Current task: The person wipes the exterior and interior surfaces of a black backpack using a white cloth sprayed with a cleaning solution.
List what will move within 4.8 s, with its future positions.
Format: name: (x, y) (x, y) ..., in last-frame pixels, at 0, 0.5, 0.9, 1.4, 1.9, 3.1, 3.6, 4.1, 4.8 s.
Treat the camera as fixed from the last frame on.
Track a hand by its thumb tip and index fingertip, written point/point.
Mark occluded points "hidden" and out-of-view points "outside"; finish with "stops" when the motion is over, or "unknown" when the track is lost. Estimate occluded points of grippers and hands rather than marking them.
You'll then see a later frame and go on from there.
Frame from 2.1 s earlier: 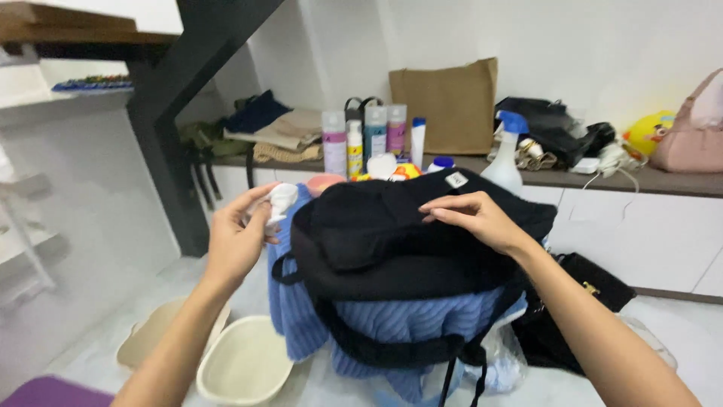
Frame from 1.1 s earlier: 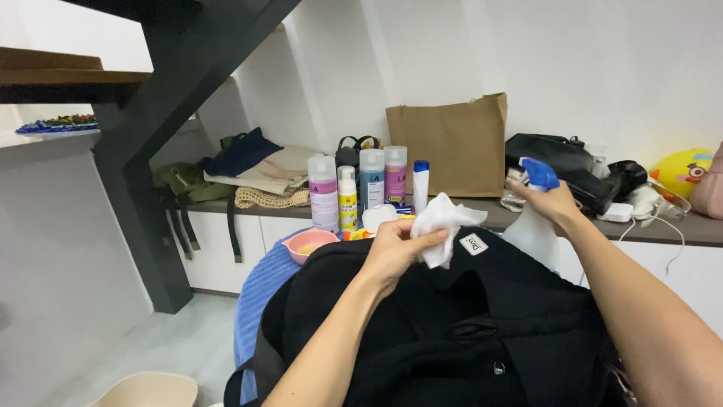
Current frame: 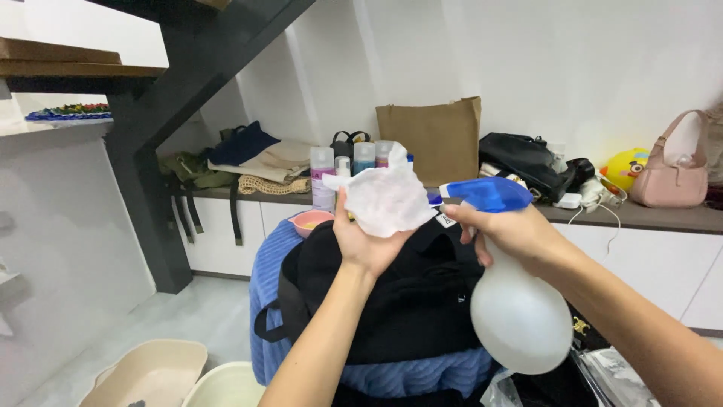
black backpack: (401, 294) (401, 294) (401, 294) (401, 294) (401, 294) (401, 294) (401, 294) (422, 275) (439, 286)
white cloth: (384, 197) (395, 202) (406, 210) (405, 211) (424, 219) (409, 216) (410, 241) (240, 243) (329, 238)
spray bottle with blue trigger head: (514, 285) (528, 285) (602, 224) (588, 223) (600, 174) (494, 186) stops
left hand: (337, 180)/(376, 168) (344, 181)/(389, 170) (361, 196)/(408, 182) (368, 197)/(404, 184) (395, 201)/(422, 193) (363, 195)/(402, 187) (395, 205)/(413, 220) (220, 202)/(242, 233) (319, 245)/(329, 233)
right hand: (446, 209)/(463, 230) (452, 214)/(470, 234) (562, 142)/(556, 147) (500, 189)/(505, 193) (535, 126)/(538, 133) (507, 189)/(529, 191) (443, 211)/(435, 192) (308, 328)/(327, 295) (413, 274)/(405, 286)

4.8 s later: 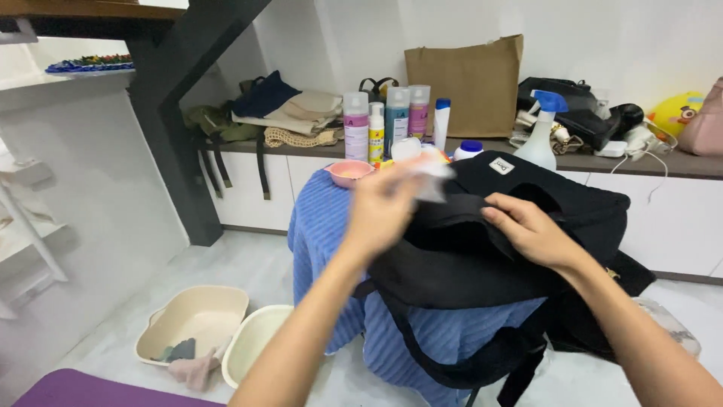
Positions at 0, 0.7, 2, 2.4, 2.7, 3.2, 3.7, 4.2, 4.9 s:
white cloth: (429, 176) (493, 196) (484, 209) (483, 205) (487, 211) (490, 212) (481, 215) (462, 198) (475, 234)
left hand: (420, 183)/(428, 172) (493, 237)/(505, 210) (493, 238)/(492, 210) (503, 238)/(499, 208) (504, 239)/(509, 214) (518, 237)/(509, 221) (497, 238)/(500, 220) (446, 230)/(464, 211) (459, 249)/(467, 238)
right hand: (490, 213)/(481, 225) (491, 214)/(478, 234) (491, 199)/(478, 212) (494, 194)/(481, 208) (493, 192)/(479, 204) (488, 190)/(475, 199) (486, 189)/(475, 200) (489, 190)/(478, 203) (477, 238)/(469, 224)

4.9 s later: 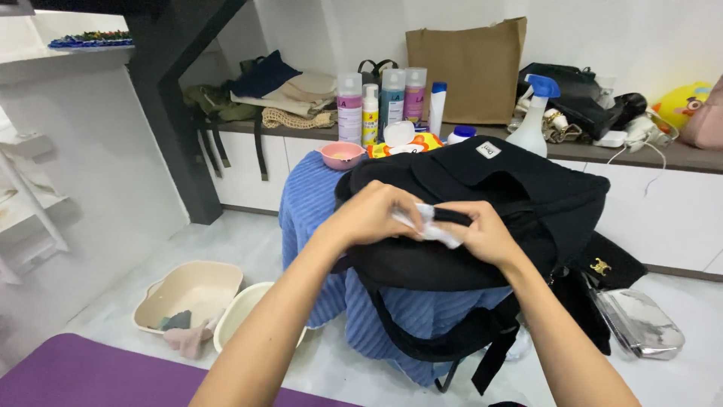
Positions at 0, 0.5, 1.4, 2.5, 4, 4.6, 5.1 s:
white cloth: (429, 224) (443, 194) (458, 175) (390, 244) (388, 225) (393, 228) (395, 230)
left hand: (414, 238)/(421, 228) (440, 206)/(434, 200) (444, 194)/(452, 177) (409, 286)/(387, 251) (399, 260)/(390, 224) (420, 269)/(395, 237) (404, 274)/(398, 238)
right hand: (438, 229)/(431, 215) (450, 211)/(442, 192) (457, 197)/(451, 188) (431, 205)/(434, 182) (445, 200)/(440, 179) stops

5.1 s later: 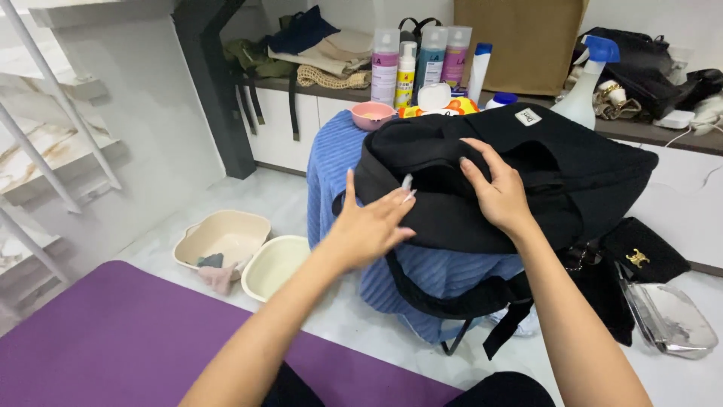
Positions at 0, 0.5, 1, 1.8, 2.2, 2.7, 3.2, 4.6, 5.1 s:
black backpack: (503, 181) (488, 184) (484, 184) (478, 161) (431, 172) (441, 180) (440, 189) (439, 193) (428, 187)
white cloth: (407, 187) (320, 182) hidden hidden hidden (323, 147) (391, 123) (439, 199) (480, 164)
left hand: (412, 230)/(411, 196) (328, 177)/(332, 152) (364, 123)/(366, 126) (359, 128)/(361, 119) (352, 161)/(348, 153) (361, 207)/(363, 142) (414, 149)/(391, 150) (433, 180)/(432, 185) (427, 176)/(426, 187)
right hand: (462, 163)/(461, 139) (453, 200)/(445, 179) (546, 197)/(575, 173) (606, 138)/(656, 95) (514, 101)/(529, 64) (451, 240)/(442, 203) (483, 185)/(482, 158) (461, 217)/(437, 197) (487, 163)/(492, 166)

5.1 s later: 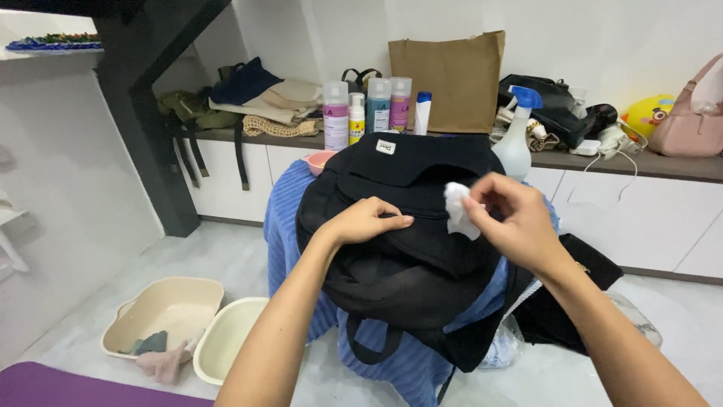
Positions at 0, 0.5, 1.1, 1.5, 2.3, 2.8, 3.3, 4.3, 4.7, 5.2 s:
white cloth: (461, 210) (433, 255) (471, 243) (420, 239) (471, 255) (453, 243) (458, 228) (453, 250) (473, 229) (392, 247)
left hand: (404, 221)/(403, 231) (403, 224)/(401, 232) (401, 220)/(398, 228) (397, 223)/(397, 231) (395, 217)/(395, 227) (390, 214)/(391, 225) (395, 214)/(393, 225) (395, 215)/(396, 222) (388, 236)/(383, 230) (375, 249)/(374, 239)
right hand: (465, 208)/(470, 210) (446, 265)/(447, 265) (496, 253)/(492, 257) (437, 253)/(442, 247) (464, 260)/(475, 270) (448, 259)/(449, 228) (464, 227)/(454, 222) (442, 256)/(454, 250) (476, 228)/(475, 229) (406, 248)/(409, 237)

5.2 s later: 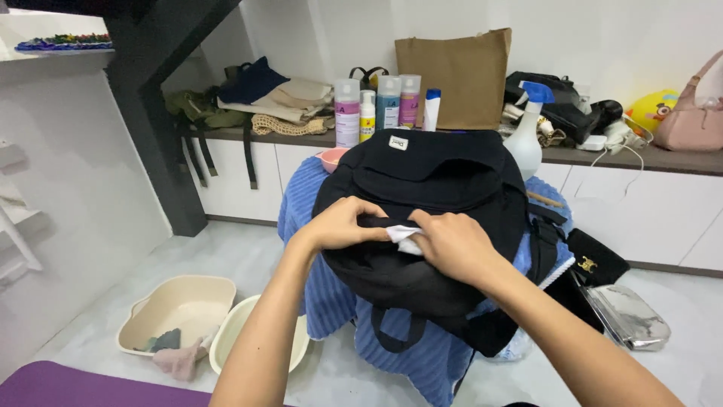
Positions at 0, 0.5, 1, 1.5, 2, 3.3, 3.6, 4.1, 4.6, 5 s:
black backpack: (420, 226) (416, 226) (417, 226) (422, 222) (429, 220) (431, 217) stops
white cloth: (406, 237) (473, 173) (453, 188) (371, 205) (409, 209) (403, 214) (391, 215) (381, 194) (381, 216) (348, 171)
left hand: (389, 239)/(387, 230) (378, 227)/(382, 221) (376, 227)/(380, 221) (367, 206)/(363, 172) (412, 230)/(411, 225) (401, 210)/(388, 223) (392, 206)/(389, 214) (387, 187)/(387, 193) (392, 205)/(376, 217) (339, 150)/(353, 172)
right hand: (419, 239)/(422, 229) (483, 159)/(462, 169) (461, 183)/(454, 188) (369, 196)/(361, 178) (406, 184)/(414, 229) (411, 184)/(416, 232) (408, 185)/(416, 229) (403, 186)/(414, 228) (404, 188)/(410, 227) (400, 193)/(400, 213)

